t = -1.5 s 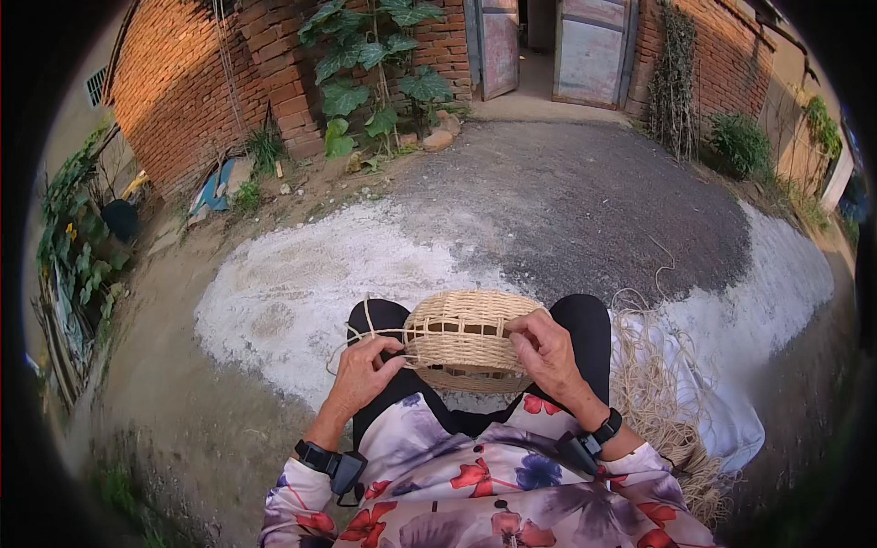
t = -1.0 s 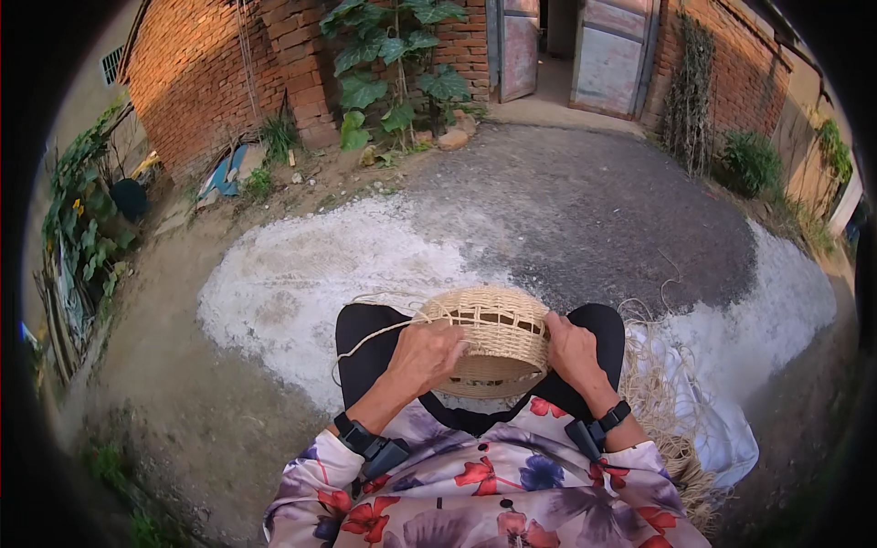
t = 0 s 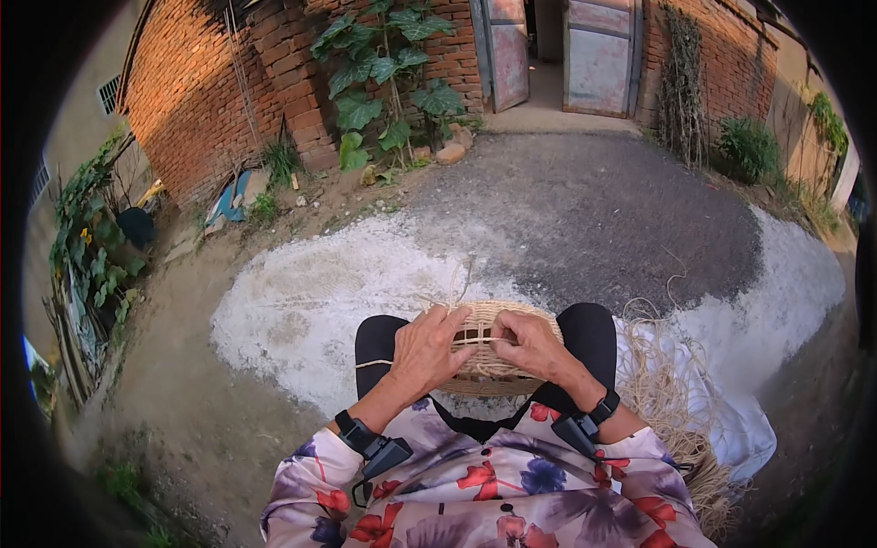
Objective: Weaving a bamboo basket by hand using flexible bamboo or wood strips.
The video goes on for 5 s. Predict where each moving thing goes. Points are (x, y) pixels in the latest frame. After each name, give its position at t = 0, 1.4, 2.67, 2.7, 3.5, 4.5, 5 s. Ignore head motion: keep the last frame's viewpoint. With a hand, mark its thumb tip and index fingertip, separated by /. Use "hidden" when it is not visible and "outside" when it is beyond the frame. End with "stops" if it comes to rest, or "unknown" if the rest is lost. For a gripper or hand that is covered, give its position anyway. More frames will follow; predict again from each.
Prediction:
woven basket: (482, 345) (493, 346) (482, 349) (482, 348) (478, 348) (430, 378) (485, 348)
long weaving strand: (477, 340) (508, 326) (478, 309) (472, 308) (515, 290) (512, 333) (587, 327)
left hand: (471, 339)/(459, 317) (495, 322)/(496, 322) (453, 310)/(448, 309) (450, 306)/(445, 305) (458, 341)/(461, 309) (429, 329)/(426, 317) (444, 340)/(448, 327)
right hand: (499, 346)/(501, 339) (526, 337)/(525, 326) (500, 319)/(500, 311) (491, 320)/(490, 312) (486, 332)/(489, 328) (437, 344)/(418, 317) (651, 236)/(632, 235)

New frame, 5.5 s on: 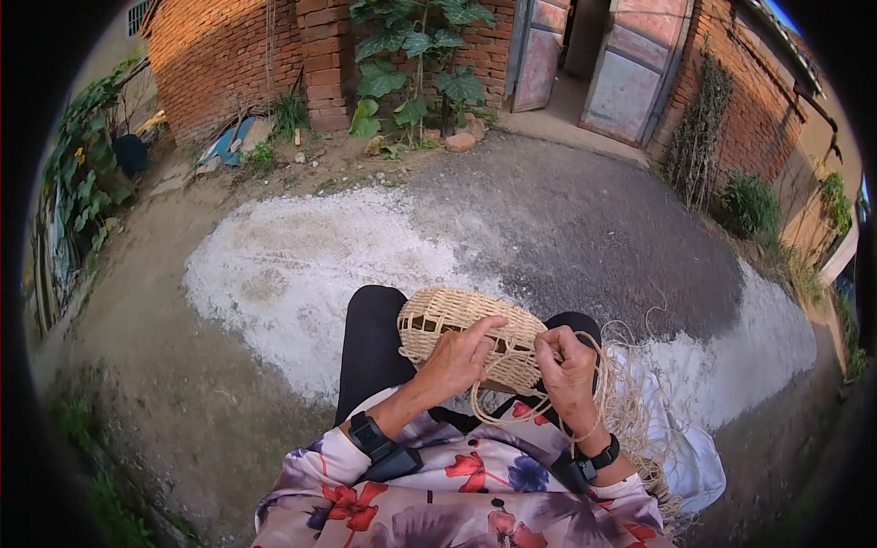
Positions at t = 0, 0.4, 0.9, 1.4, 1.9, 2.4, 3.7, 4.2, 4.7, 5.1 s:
long weaving strand: (514, 415) (526, 387) (497, 391) (485, 389) (477, 396) (471, 394) (475, 389) (571, 370) (336, 321) (391, 352)
left hand: (490, 346)/(502, 320) (484, 344)/(506, 312) (485, 343)/(503, 307) (457, 307)/(463, 274) (455, 331)/(468, 320) (455, 330)/(465, 295) (444, 351)/(440, 344) (386, 316)/(371, 317) (206, 316)/(201, 302) (398, 340)/(390, 342)
right hand: (541, 344)/(543, 345) (512, 352)/(519, 348) (523, 367)/(524, 355) (483, 337)/(480, 319) (492, 338)/(496, 337) (477, 335)/(482, 333) (540, 365)/(543, 351) (633, 336)/(638, 335) (577, 365)/(576, 356) (548, 372)/(549, 367)

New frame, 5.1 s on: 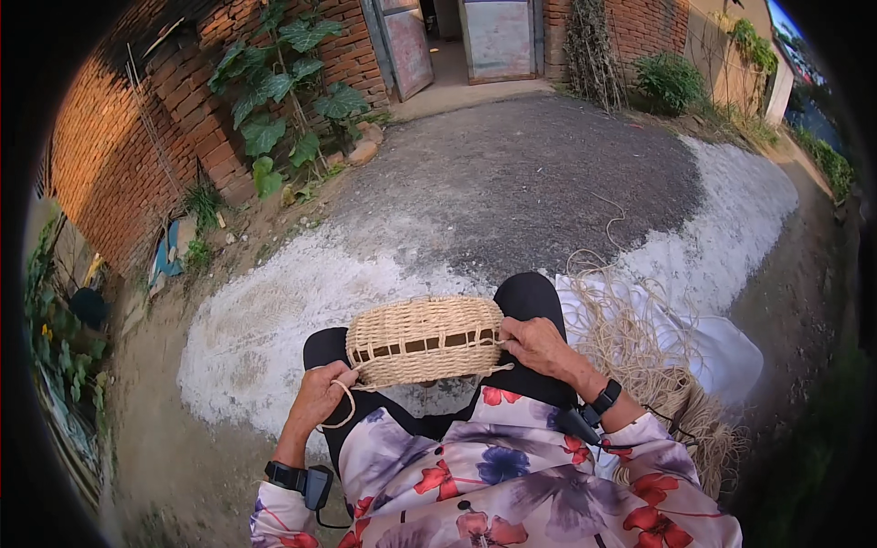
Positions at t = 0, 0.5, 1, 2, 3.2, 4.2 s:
long weaving strand: (351, 388) (339, 366) (343, 393) (327, 378) (317, 386) (330, 397)
left hand: (354, 374)/(350, 378) (319, 373)/(319, 382) (356, 364)/(353, 359) (376, 389)/(371, 384) (408, 385)/(409, 370) (408, 347)/(422, 310)
right hand: (510, 343)/(508, 337) (516, 336)/(507, 333) (463, 341)/(446, 339) (479, 303)/(474, 302) (415, 387)/(390, 378) (433, 332)/(434, 330)

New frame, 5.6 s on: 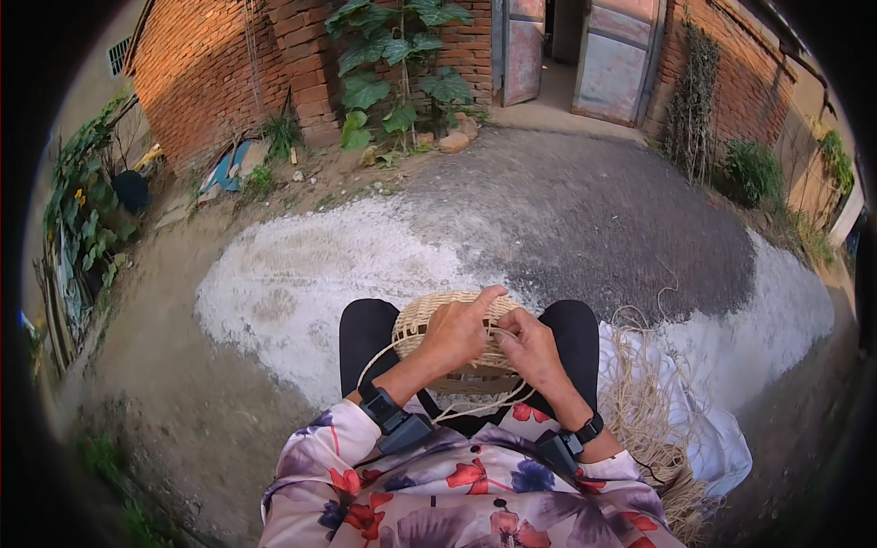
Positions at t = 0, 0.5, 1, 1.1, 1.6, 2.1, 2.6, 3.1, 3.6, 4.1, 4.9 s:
woven basket: (463, 340) (455, 340) (464, 340) (463, 340) (466, 339) (461, 337) (466, 341) (472, 339) (465, 340) (469, 338) (482, 337)
long weaving strand: (459, 411) (437, 438) (468, 437) (468, 437) (476, 433) (477, 437) (423, 413) (432, 416) (428, 409) (445, 404) (474, 402)
left hand: (473, 321)/(496, 286) (444, 291)/(441, 259) (452, 336)/(462, 310) (454, 335)/(464, 307) (454, 323)/(468, 302) (465, 333)/(482, 304) (422, 315)/(422, 292) (445, 334)/(457, 298) (394, 318)/(388, 295) (434, 332)/(437, 305) (437, 329)/(433, 301)
right hand: (501, 336)/(505, 325) (473, 313)/(463, 302) (486, 324)/(488, 323) (481, 321)/(482, 319) (466, 329)/(470, 322) (489, 342)/(491, 334) (456, 332)/(457, 322) (463, 326)/(468, 325) (461, 314)/(460, 305) (464, 315)/(466, 320) (522, 313)/(536, 299)

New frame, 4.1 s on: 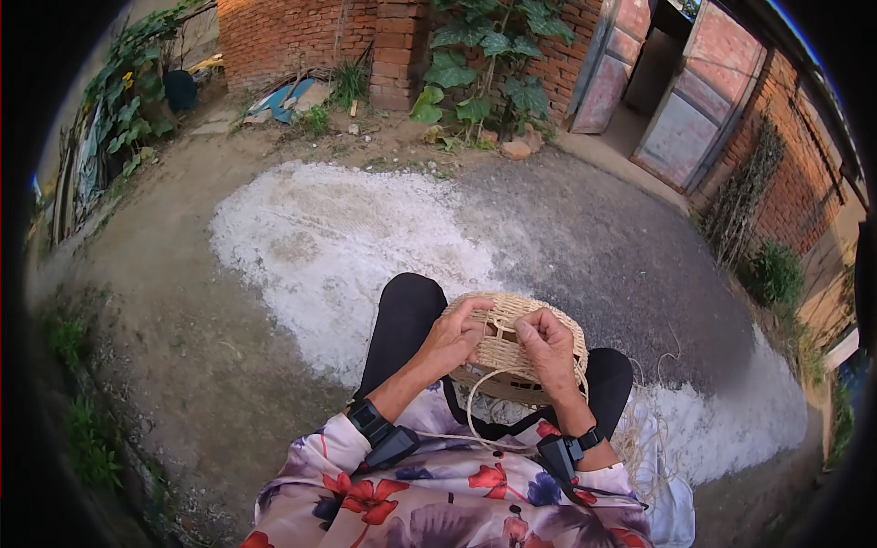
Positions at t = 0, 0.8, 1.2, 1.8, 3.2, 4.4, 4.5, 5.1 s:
long weaving strand: (470, 404) (499, 410) (493, 411) (627, 388) (452, 329) (454, 324) (461, 326) (480, 329)
left hand: (480, 331)/(489, 305) (484, 328)/(488, 300) (470, 323)/(481, 303) (452, 313)/(462, 300) (425, 325)/(419, 328) (425, 321)/(427, 304) (433, 326)/(435, 312) (462, 335)/(463, 328)
right hand: (518, 324)/(518, 329) (570, 338)/(584, 329) (570, 396)/(592, 369) (681, 382)/(676, 386) (618, 384)/(615, 386) (579, 356)/(577, 352) (570, 361)/(568, 357) (572, 363)/(574, 356)

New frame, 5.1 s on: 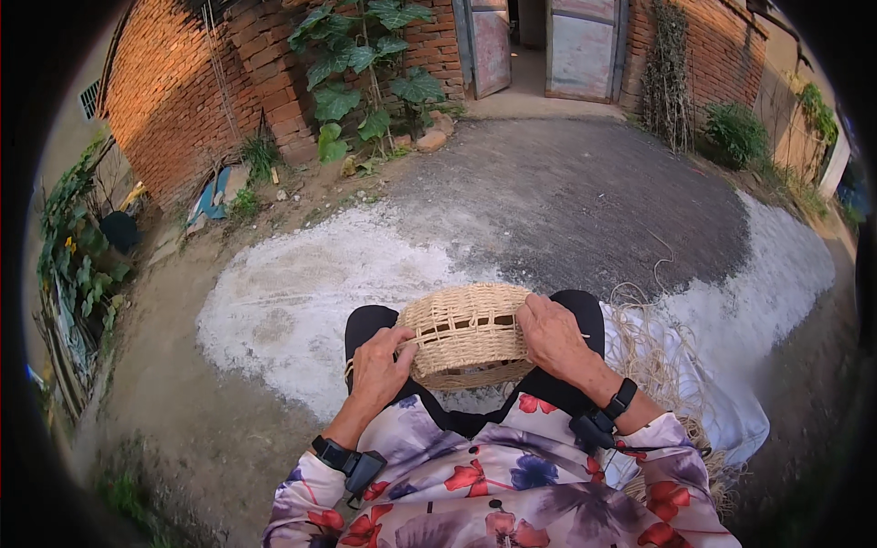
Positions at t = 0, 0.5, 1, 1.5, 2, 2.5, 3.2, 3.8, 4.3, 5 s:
long weaving strand: (422, 336) (433, 331) (431, 330) (426, 334) (424, 342) (429, 336) (363, 349) (380, 339) (387, 357) (349, 375)
left hand: (411, 347)/(409, 340) (404, 349)/(400, 349) (403, 349)/(400, 350) (409, 351)/(405, 348) (410, 354)/(410, 345) (410, 352)/(413, 343) (239, 375)/(236, 378) (398, 338)/(390, 318) (379, 364)/(375, 369) (422, 363)/(413, 330)
right hand: (529, 328)/(527, 320) (551, 336)/(552, 332) (548, 325)/(547, 322) (525, 321)/(524, 318) (518, 326)/(518, 318) (525, 339)/(537, 340) (556, 311)/(556, 316) (553, 323)/(545, 320) (547, 328)/(541, 323) (536, 333)/(534, 320)

